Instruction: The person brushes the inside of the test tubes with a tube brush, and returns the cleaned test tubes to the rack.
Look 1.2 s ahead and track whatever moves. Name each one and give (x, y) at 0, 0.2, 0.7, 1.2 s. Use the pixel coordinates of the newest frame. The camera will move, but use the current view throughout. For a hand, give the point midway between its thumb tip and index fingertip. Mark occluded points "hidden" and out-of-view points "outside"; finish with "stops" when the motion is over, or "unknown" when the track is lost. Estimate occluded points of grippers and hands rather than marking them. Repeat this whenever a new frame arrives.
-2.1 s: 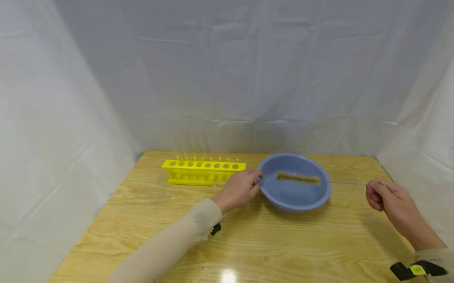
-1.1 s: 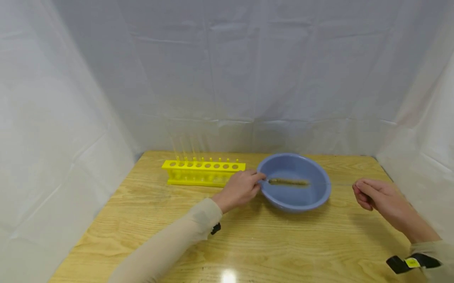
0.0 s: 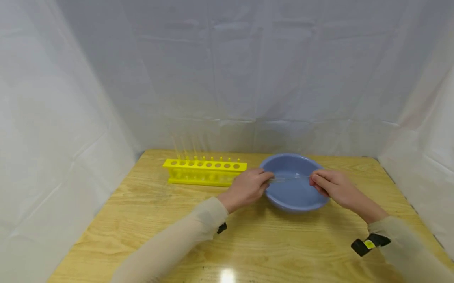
wire-handled tube brush: (274, 179) (269, 180) (265, 179) (265, 179)
right hand: (305, 180) (295, 180) stops

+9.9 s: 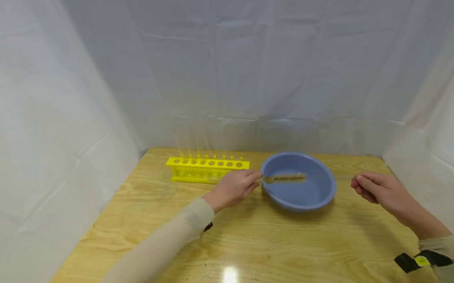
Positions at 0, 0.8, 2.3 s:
clear glass test tube: (241, 181) (251, 182) (256, 181)
wire-handled tube brush: (311, 177) (282, 182) hidden
left hand: (254, 179) (265, 180) (267, 181)
right hand: (343, 180) (312, 184) unknown

